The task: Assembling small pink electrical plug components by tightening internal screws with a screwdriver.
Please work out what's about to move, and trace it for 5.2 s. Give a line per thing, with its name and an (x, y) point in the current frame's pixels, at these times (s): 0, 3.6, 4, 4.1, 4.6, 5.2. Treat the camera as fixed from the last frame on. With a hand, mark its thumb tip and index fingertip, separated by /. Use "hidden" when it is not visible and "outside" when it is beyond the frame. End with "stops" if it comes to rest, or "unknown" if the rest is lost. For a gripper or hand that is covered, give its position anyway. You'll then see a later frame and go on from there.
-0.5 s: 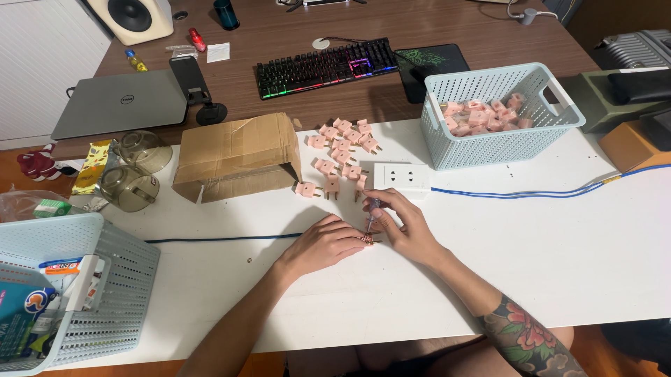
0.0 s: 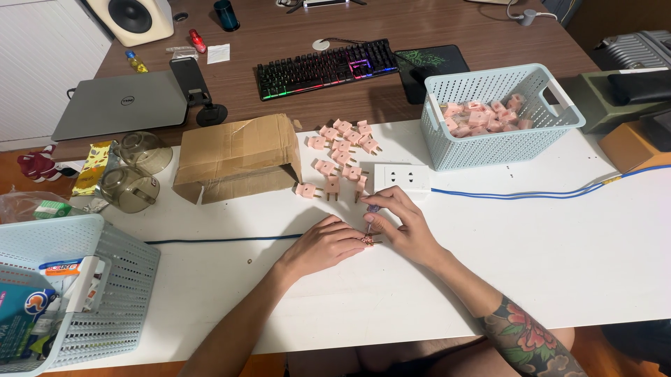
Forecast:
small clear-handled screwdriver: (371, 217) hidden hidden hidden (382, 240) (390, 227)
right hand: (369, 217)/(365, 196) outside outside outside (357, 243)/(366, 244) (367, 230)/(373, 225)

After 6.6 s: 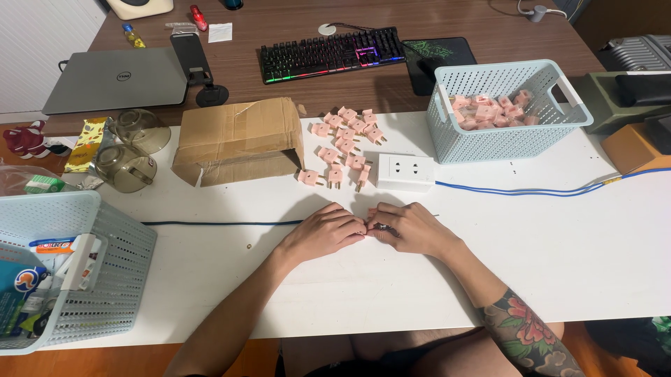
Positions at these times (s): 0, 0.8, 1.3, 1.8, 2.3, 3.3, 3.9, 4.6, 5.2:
small clear-handled screwdriver: (388, 226) (379, 208) (393, 186) (388, 199) (386, 200) (377, 208) stops
right hand: (369, 232)/(376, 230) (379, 215)/(371, 195) (390, 185)/(393, 159) (383, 199)/(388, 179) (383, 200)/(382, 180) (369, 216)/(380, 197) (372, 215)/(376, 195) (375, 213)/(369, 192) (377, 211)/(368, 193)

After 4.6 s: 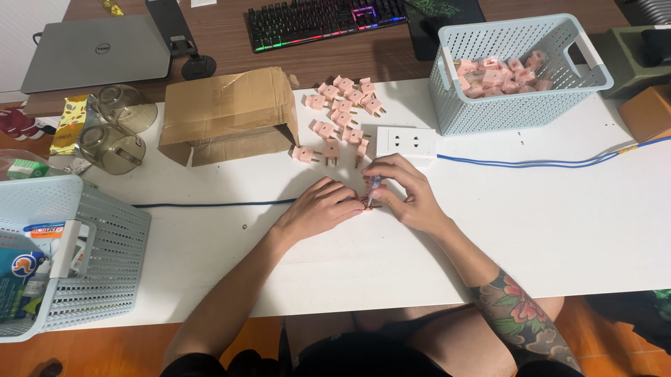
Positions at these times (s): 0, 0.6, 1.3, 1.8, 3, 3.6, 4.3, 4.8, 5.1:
small clear-handled screwdriver: (372, 190) (373, 188) (373, 189) (373, 188) (374, 187) (373, 186) (387, 190) (387, 200) (386, 198)
left hand: (361, 213)/(358, 208) (361, 213)/(359, 208) (361, 214)/(359, 209) (360, 213)/(359, 209) (360, 213)/(357, 208) (361, 212)/(358, 206) (359, 212)/(358, 202) (357, 209)/(361, 194) (352, 202)/(359, 193)
right hand: (371, 189)/(365, 167) (374, 187)/(364, 168) (374, 187)/(362, 172) (374, 187)/(364, 171) (374, 189)/(363, 172) (374, 187)/(366, 170) (368, 191)/(369, 172) (368, 207)/(369, 203) (367, 210)/(370, 195)

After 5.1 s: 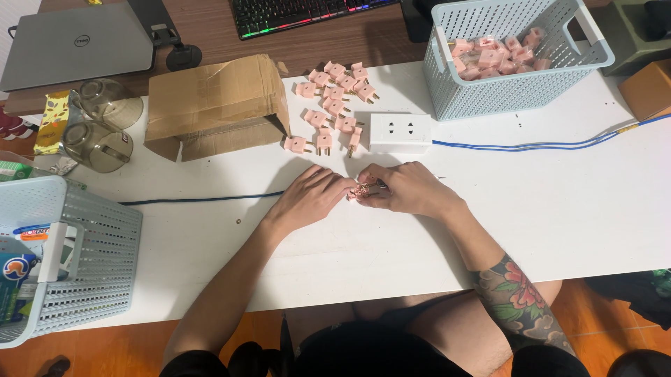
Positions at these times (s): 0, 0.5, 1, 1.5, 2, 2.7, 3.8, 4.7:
small clear-handled screwdriver: (382, 187) (383, 187) (383, 188) (392, 170) (390, 144) (375, 167) (370, 175) (370, 177)
left hand: (347, 192)/(354, 183) (340, 188)/(347, 183) (310, 174)/(314, 169) (355, 195)/(355, 179) (364, 201)/(363, 185) (366, 199)/(357, 188) stops
right hand: (363, 200)/(365, 185) (362, 201)/(368, 185) (364, 203)/(368, 185) (379, 170)/(366, 152) (382, 155)/(381, 132) (377, 163)/(364, 147) (365, 180)/(361, 158) (374, 173)/(364, 161)

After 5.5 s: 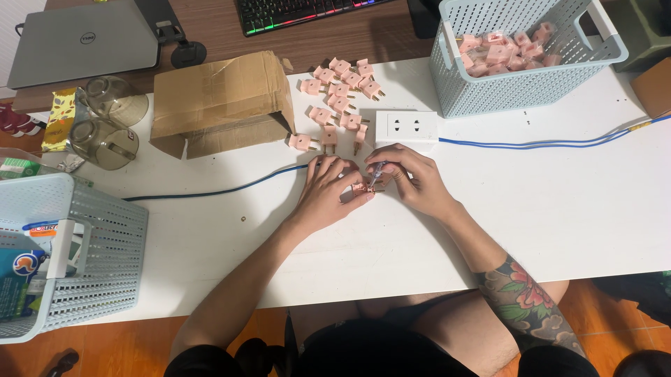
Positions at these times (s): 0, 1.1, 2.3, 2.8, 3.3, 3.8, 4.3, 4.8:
small clear-handled screwdriver: (376, 173) (374, 171) (374, 168) (372, 168) (407, 139) (399, 164) (397, 159) (389, 168)
pink plug cover: (381, 179) (381, 179) (381, 179) (381, 179) (381, 179) (376, 172) (375, 159) (359, 173)
left hand: (371, 198)/(360, 187) (369, 199)/(360, 186) (369, 196)/(360, 186) (370, 195)/(359, 187) (366, 197)/(360, 175) (351, 184)/(343, 162) (354, 185)/(352, 160) (351, 178)/(351, 171)
right hand: (383, 166)/(369, 159) (374, 171)/(367, 156) (368, 172)/(365, 154) (367, 171)/(365, 152) (399, 146)/(396, 129) (379, 182)/(388, 163) (384, 168)/(385, 156) (364, 181)/(363, 165)

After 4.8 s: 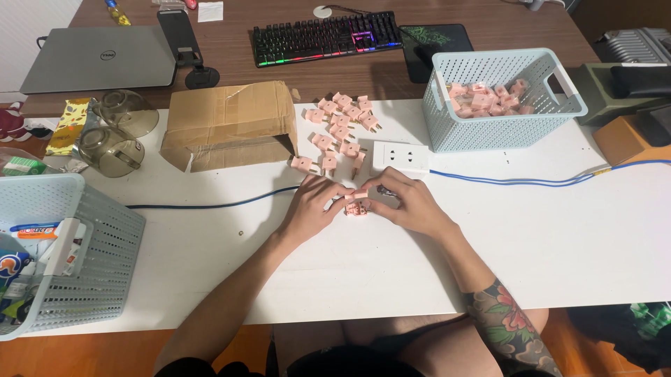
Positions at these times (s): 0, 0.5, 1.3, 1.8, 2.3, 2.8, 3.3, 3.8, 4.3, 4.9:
small clear-handled screwdriver: (387, 192) (386, 203) (380, 208) (381, 206) (377, 210) (378, 209) (381, 204) (386, 199) (354, 204) (379, 193)
pink plug base with metal prongs: (355, 207) (355, 210) (356, 212) (357, 211) (356, 214) (357, 209) (358, 205) (357, 191) (333, 164) (346, 173)
pink plug cover: (359, 195) (358, 202) (356, 208) (356, 207) (355, 211) (357, 206) (358, 202) (357, 189) (333, 162) (346, 169)
left hand: (350, 199)/(351, 193) (331, 188)/(338, 183) (334, 203)/(326, 199) (334, 202)/(327, 198) (353, 213)/(349, 209) (357, 211)/(354, 209) (351, 209)/(352, 204) (350, 193)/(357, 187) (329, 173)/(329, 157) (345, 182)/(346, 173)
right hand: (363, 202)/(363, 188) (364, 210)/(363, 193) (363, 218)/(360, 200) (365, 220)/(364, 199) (362, 222)/(362, 204) (362, 220)/(364, 202) (362, 214)/(366, 195) (361, 207)/(365, 182) (339, 205)/(339, 196) (369, 194)/(358, 189)

